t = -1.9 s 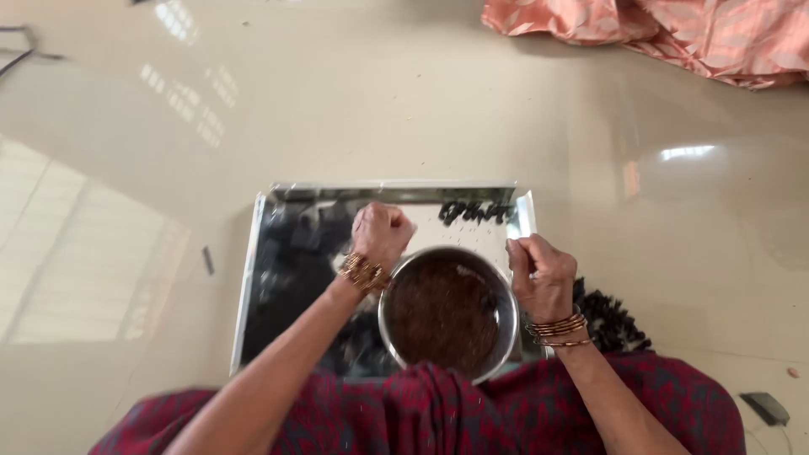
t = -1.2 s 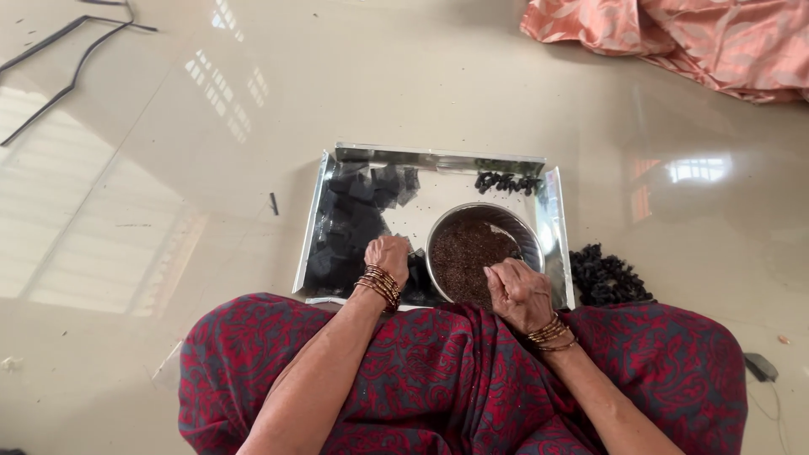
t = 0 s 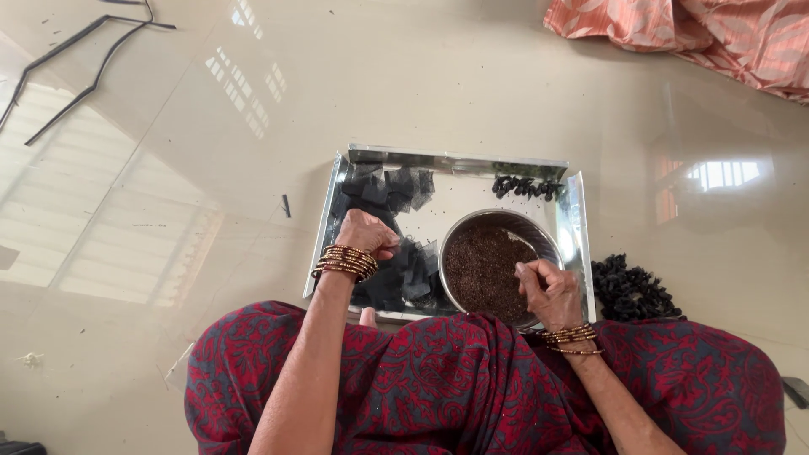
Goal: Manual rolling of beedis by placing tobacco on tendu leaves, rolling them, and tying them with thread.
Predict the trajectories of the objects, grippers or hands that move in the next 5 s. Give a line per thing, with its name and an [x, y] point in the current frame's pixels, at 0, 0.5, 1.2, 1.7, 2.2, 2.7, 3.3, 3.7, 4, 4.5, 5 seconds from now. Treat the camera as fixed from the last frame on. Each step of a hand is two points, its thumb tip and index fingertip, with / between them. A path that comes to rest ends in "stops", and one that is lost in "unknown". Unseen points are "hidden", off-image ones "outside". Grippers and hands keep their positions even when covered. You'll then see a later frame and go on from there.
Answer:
black mesh wrapper square: hidden [463, 266] [464, 243] [438, 250] [408, 182] hidden hidden hidden hidden hidden hidden
black mesh wrapper square: hidden hidden hidden hidden hidden hidden [391, 219] [439, 233] [451, 227] [445, 230] [461, 231]
left hand: [396, 234]/[395, 238] [462, 251]/[459, 252] [465, 253]/[460, 232] [438, 259]/[441, 253] [415, 222]/[408, 210] [388, 215]/[388, 223] [374, 211]/[366, 220] [422, 236]/[415, 239] [434, 232]/[428, 235] [435, 208]/[434, 219] [447, 224]/[450, 233]
right hand: [518, 265]/[520, 278] [473, 271]/[463, 254] [478, 261]/[472, 254] [482, 266]/[483, 256] [497, 268]/[494, 267] [496, 269]/[493, 269] [463, 247]/[452, 245] [455, 235]/[453, 235] [470, 227]/[465, 227] [462, 241]/[467, 229] [484, 229]/[475, 238]

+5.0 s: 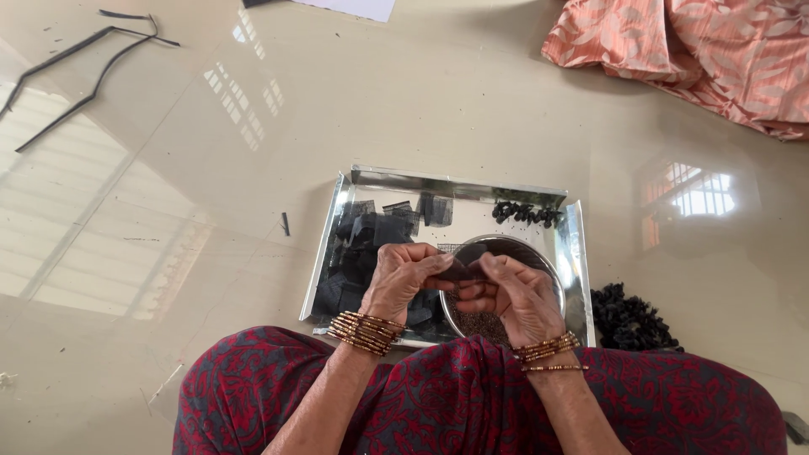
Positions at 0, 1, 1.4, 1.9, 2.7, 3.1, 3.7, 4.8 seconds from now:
black mesh wrapper square: [464, 262] [467, 265] [455, 265] [455, 272] [467, 284] [470, 289] [477, 290] [487, 293]
left hand: [450, 254]/[453, 263] [461, 267]/[460, 267] [446, 267]/[446, 265] [446, 275]/[449, 269] [458, 275]/[461, 279] [469, 281]/[471, 285] [470, 277]/[473, 281] [474, 275]/[478, 279]
right hand: [488, 261]/[477, 269] [480, 277]/[482, 269] [483, 296]/[493, 295] [475, 318]/[477, 312] [497, 283]/[497, 288] [479, 287]/[485, 291] [488, 279]/[484, 275] [508, 298]/[505, 278]

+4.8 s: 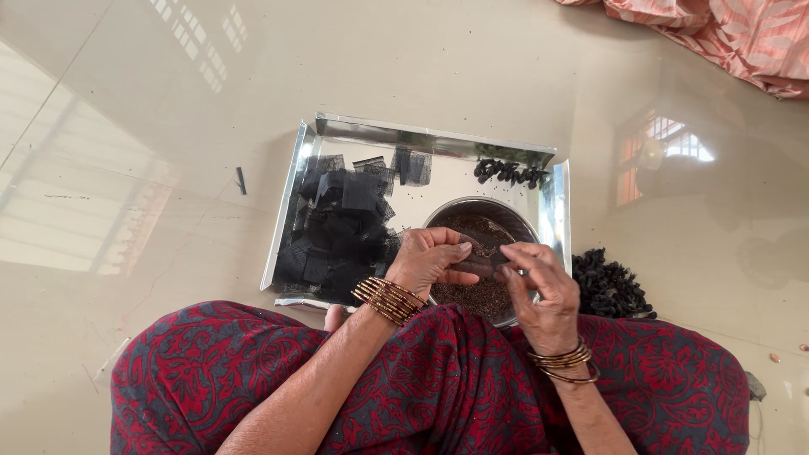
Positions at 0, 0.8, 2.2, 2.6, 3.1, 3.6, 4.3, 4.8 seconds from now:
left hand: [468, 243]/[472, 247] [467, 244]/[471, 249] [482, 268]/[481, 254] [476, 256]/[473, 248] [478, 260]/[485, 247] [484, 259]/[485, 243] [476, 266]/[474, 263] [466, 259]/[474, 261]
right hand: [504, 268]/[503, 247] [497, 279]/[502, 253] [509, 271]/[510, 263] [504, 274]/[509, 266] [506, 274]/[508, 262] [504, 271]/[507, 263] [495, 265]/[492, 261] [494, 275]/[492, 271]

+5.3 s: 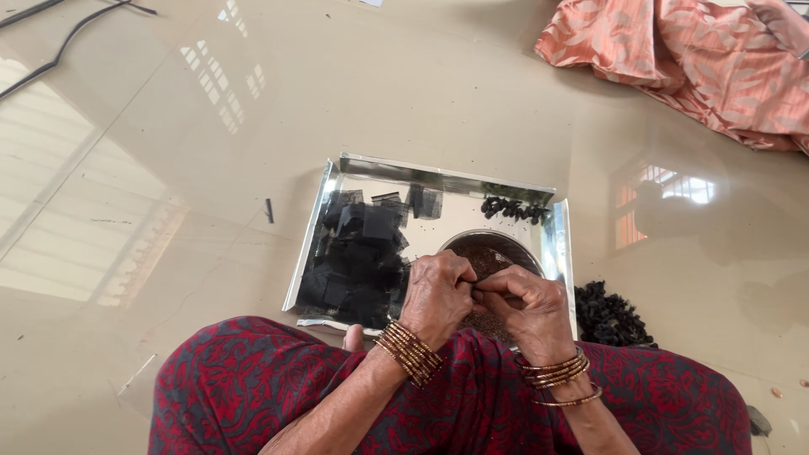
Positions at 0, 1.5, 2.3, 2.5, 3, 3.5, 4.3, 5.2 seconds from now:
black mesh wrapper square: [474, 289] [480, 287] [477, 288] [472, 291] [495, 286] [499, 294] [498, 291] [499, 285]
left hand: [463, 284]/[468, 281] [472, 286]/[477, 283] [469, 280]/[463, 280] [460, 278]/[463, 276] [492, 294]/[498, 276] [495, 294]/[502, 286] [498, 288]/[495, 284] [497, 286]/[496, 281]
right hand: [479, 297]/[477, 289] [486, 292]/[481, 277] [474, 303]/[473, 286] [475, 300]/[473, 288] [494, 284]/[497, 279] [505, 287]/[506, 286] [500, 285]/[502, 284] [503, 281]/[505, 279]

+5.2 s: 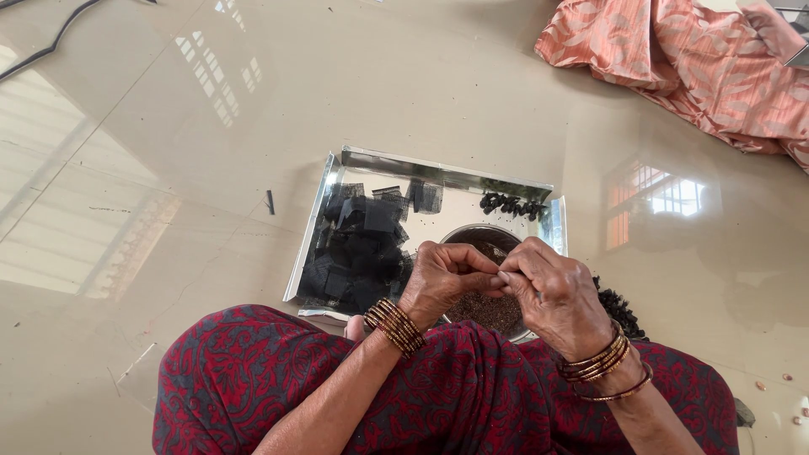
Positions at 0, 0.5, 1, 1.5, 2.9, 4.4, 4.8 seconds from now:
black mesh wrapper square: [501, 278] [505, 281] [507, 281] [504, 276] [508, 309] [522, 312] [521, 327]
left hand: [498, 278]/[497, 274] [495, 281]/[495, 276] [497, 283]/[497, 279] [501, 273]/[503, 269] [504, 312]/[498, 311] [514, 310]/[514, 306] [511, 316]/[510, 313]
right hand: [505, 273]/[508, 272] [509, 278]/[512, 274] [514, 279]/[514, 273] [514, 293]/[505, 272] [530, 337]/[516, 295] [531, 322]/[531, 311] [531, 332]/[530, 319]

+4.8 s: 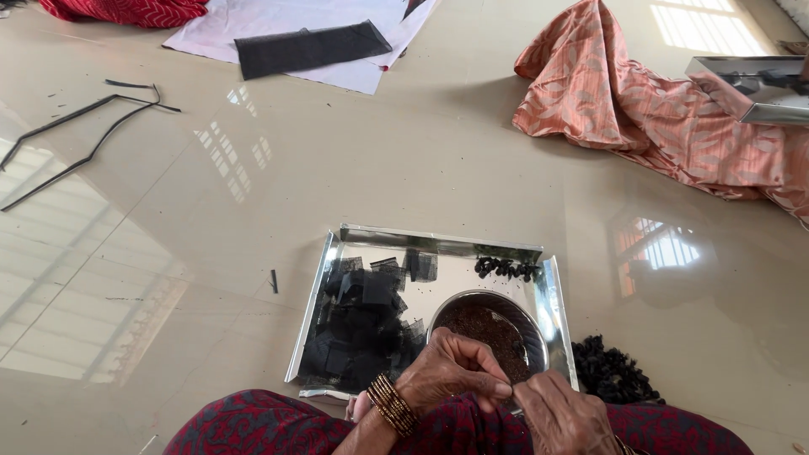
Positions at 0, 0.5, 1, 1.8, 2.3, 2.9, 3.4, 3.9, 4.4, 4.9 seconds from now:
black mesh wrapper square: [513, 394] [511, 398] hidden hidden [505, 399] hidden hidden [468, 363] stops
left hand: [501, 384]/[500, 381] [507, 404]/[502, 392] [498, 394]/[514, 377] [482, 374]/[484, 366] [500, 397]/[496, 398] [511, 452]/[514, 426] [478, 362]/[482, 368] [457, 358]/[455, 359] [453, 370]/[466, 364] [465, 362]/[462, 369]
right hand: [526, 398]/[522, 384] [513, 390]/[519, 415] [516, 396]/[515, 381] [539, 365]/[540, 351] [532, 427]/[514, 391] [541, 415]/[537, 432] [513, 390]/[486, 349] [472, 367]/[472, 367] [474, 363]/[474, 364] [484, 376]/[475, 354]

